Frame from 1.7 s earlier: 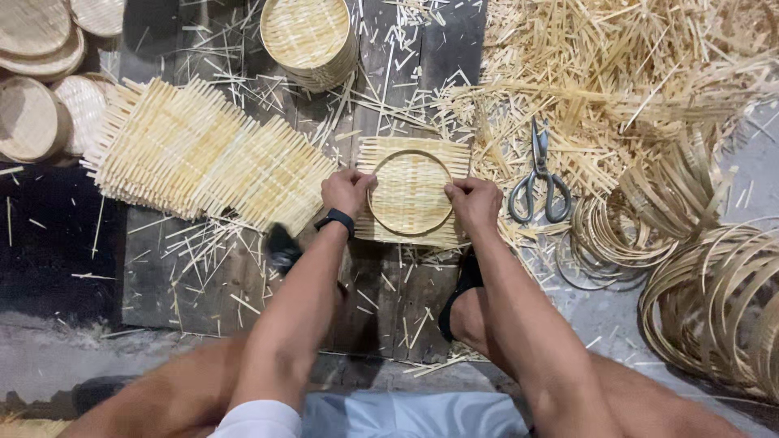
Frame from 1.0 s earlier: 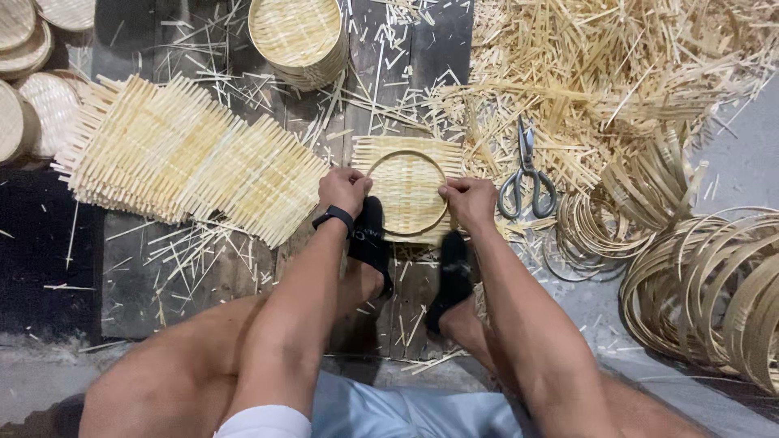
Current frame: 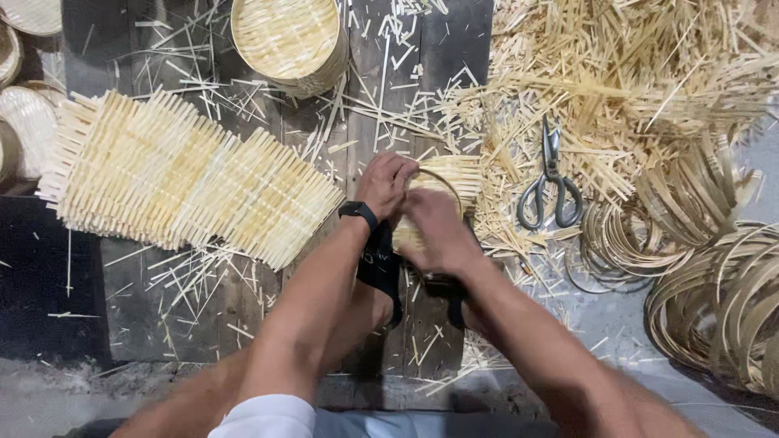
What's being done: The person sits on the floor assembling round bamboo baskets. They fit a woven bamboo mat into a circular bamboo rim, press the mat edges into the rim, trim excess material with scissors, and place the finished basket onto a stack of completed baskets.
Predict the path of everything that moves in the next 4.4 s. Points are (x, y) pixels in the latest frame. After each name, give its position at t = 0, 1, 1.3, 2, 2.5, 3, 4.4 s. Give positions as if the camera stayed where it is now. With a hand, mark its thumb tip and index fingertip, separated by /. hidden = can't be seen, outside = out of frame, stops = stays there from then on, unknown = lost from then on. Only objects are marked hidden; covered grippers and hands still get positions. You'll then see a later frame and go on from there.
metal scissors: (550, 179) (550, 179) (540, 170) (541, 208) (511, 211) (498, 197) (489, 193)
round wooden mold with block handle: hidden (420, 174) (417, 198) (427, 194) (424, 191) (438, 197) (431, 202)
bamboo rim hoop: (424, 207) (424, 181) (416, 199) (423, 194) (422, 192) (432, 195) (426, 201)
left hand: (412, 164)/(413, 165) (423, 211)/(423, 199) (425, 238)/(408, 209) (439, 223)/(428, 166) (435, 220)/(409, 168) (444, 224)/(424, 171) (425, 232)/(434, 181)
right hand: (406, 239)/(417, 208) (567, 214)/(579, 214) (517, 205)/(551, 187) (521, 223)/(517, 237) (492, 231)/(511, 246) (500, 219)/(523, 200) (498, 202)/(514, 189)

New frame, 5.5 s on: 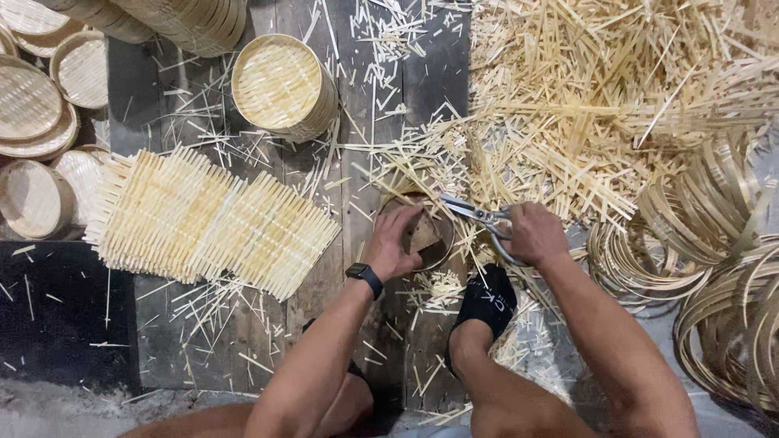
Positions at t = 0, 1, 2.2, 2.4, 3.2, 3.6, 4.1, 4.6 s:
metal scissors: (483, 217) (483, 218) (541, 198) stops
round wooden mold with block handle: (421, 232) (410, 230) (435, 249) (435, 247) (431, 239) (425, 236) (443, 223) (451, 221)
woven bamboo mat: (419, 231) (408, 230) hidden hidden hidden hidden (422, 216) (443, 205)
bamboo rim hoop: (416, 231) (407, 229) (435, 245) (435, 244) (431, 241) (425, 238) (424, 217) (443, 208)
left hand: (415, 259)/(418, 207) (424, 267)/(430, 216) (422, 207)/(418, 202) (422, 207)/(420, 202) (396, 229)/(392, 229) (410, 253)/(413, 251) (422, 233)/(410, 212) (427, 204)/(425, 197)
right hand: (492, 230)/(510, 216) (499, 229)/(509, 224) (461, 225)/(466, 225) (459, 222)/(465, 221) (466, 227)/(466, 232) (459, 246)/(459, 255) (442, 235)/(454, 222) (433, 240)/(462, 213)

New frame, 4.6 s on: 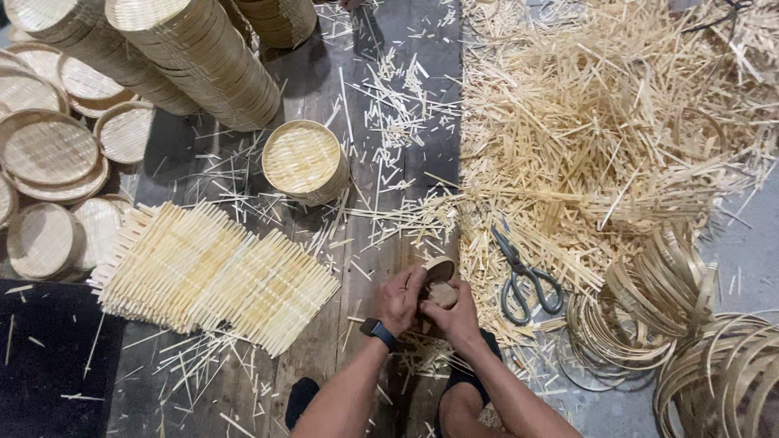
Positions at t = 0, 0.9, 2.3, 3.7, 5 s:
round wooden mold with block handle: (441, 288) (438, 333) (432, 299) hidden hidden
woven bamboo mat: (435, 273) (380, 264) (297, 154) stops
bamboo rim hoop: (435, 275) (380, 264) (297, 154) stops
woven bamboo mat: (282, 290) (282, 290) (282, 290) (397, 291) (401, 293)
left hand: (420, 270)/(418, 265) (408, 295)/(408, 282) (396, 270)/(396, 277) (401, 351)/(415, 327) (338, 277)/(327, 262)
right hand: (424, 306)/(450, 283) (460, 340)/(449, 311) (465, 296)/(442, 288) (439, 282)/(441, 279) (676, 315)/(673, 308)

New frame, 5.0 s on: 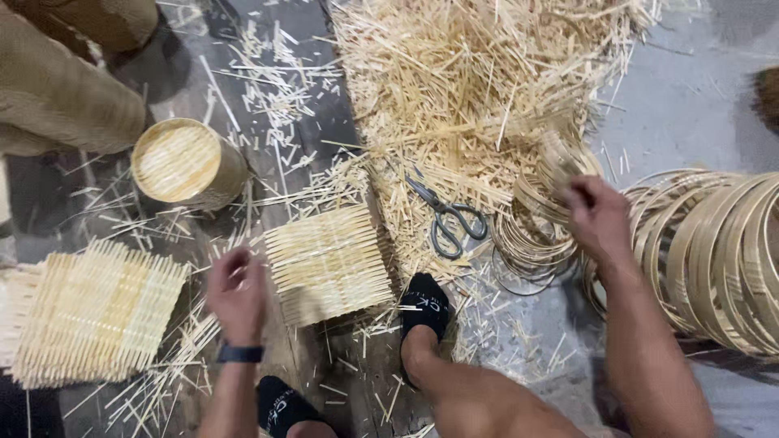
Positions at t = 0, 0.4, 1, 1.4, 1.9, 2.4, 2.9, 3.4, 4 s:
bamboo rim hoop: (562, 170) (386, 260) (371, 296) (316, 245) (339, 275) (336, 262) (335, 247) (336, 250) (341, 247)
left hand: (258, 260)/(241, 249) (342, 225)/(354, 219) (288, 216)/(309, 263) (236, 221)/(256, 226) (289, 225)/(289, 245) (279, 232)/(293, 247) (288, 246)/(286, 241) (300, 257)/(292, 255) (305, 254)/(297, 253)
right hand: (567, 196)/(564, 191) (409, 224)/(405, 201) (309, 253)/(316, 246) (358, 180)/(339, 203) (351, 207)/(367, 236) (364, 202)/(367, 223) (369, 225)/(371, 220) stops

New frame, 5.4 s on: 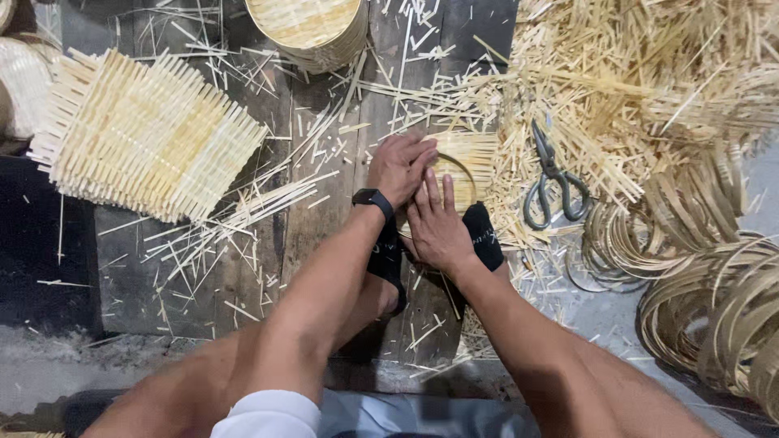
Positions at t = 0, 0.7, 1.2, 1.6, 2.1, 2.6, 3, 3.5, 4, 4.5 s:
metal scissors: (551, 175) (551, 175) (551, 175) (543, 166) (535, 207) (490, 191) (488, 182) (497, 183) (486, 185) (486, 185)
round wooden mold with block handle: hidden hidden hidden (419, 172) (434, 177) (437, 184) (437, 191) (435, 188) (441, 196) (440, 198)
woven bamboo mat: (444, 180) (428, 195) (431, 191) (439, 182) (448, 177) (447, 185) (441, 192) stops
bamboo rim hoop: (435, 195) (427, 198) (428, 186) (420, 175) (430, 178) (432, 186) (432, 190) (430, 188) (435, 196) (435, 195)
left hand: (431, 152)/(432, 142) (430, 147)/(423, 154) (433, 153)/(423, 141) (421, 222)/(424, 212) (432, 207)/(440, 157) (445, 216)/(433, 160) (434, 222)/(446, 163) (448, 215)/(422, 161) (437, 219)/(439, 168) (430, 230)/(451, 177)
right hand: (404, 237)/(412, 192) (445, 144)/(444, 165) (583, 154)/(588, 164) (539, 204)/(558, 193) (519, 231)/(524, 227) (498, 210)/(527, 200) (498, 199)/(522, 188) (507, 195)/(522, 189) (492, 203)/(517, 189) (500, 199)/(520, 193)

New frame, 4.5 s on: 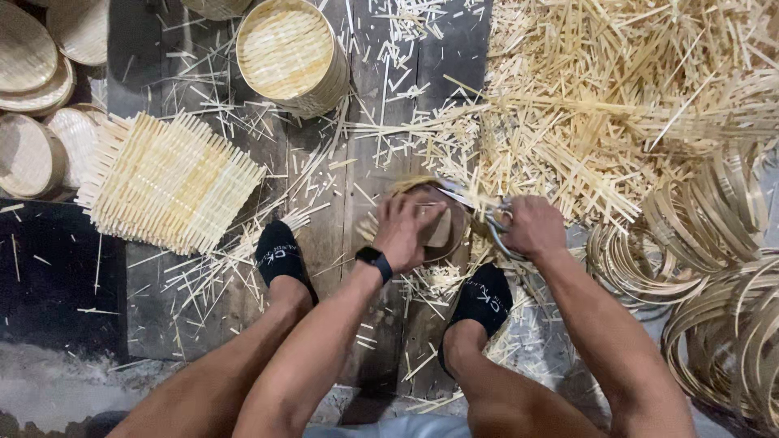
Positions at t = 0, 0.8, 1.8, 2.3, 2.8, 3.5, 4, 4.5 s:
metal scissors: (486, 211) (489, 213) (485, 211) (486, 221) (496, 209) (492, 226) (489, 215) (511, 206)
left hand: (426, 257)/(443, 204) (431, 248)/(424, 191) (417, 246)/(440, 196) (446, 242)/(427, 193) (442, 244)/(429, 196) (433, 247)/(437, 204) (431, 259)/(445, 219) (431, 253)/(426, 203)
right hand: (499, 224)/(520, 217) (502, 225)/(520, 214) (497, 225)/(513, 209) (492, 234)/(515, 226) (496, 232)/(534, 214) (497, 235)/(504, 233) (495, 229)/(515, 225) (515, 228)/(531, 226)

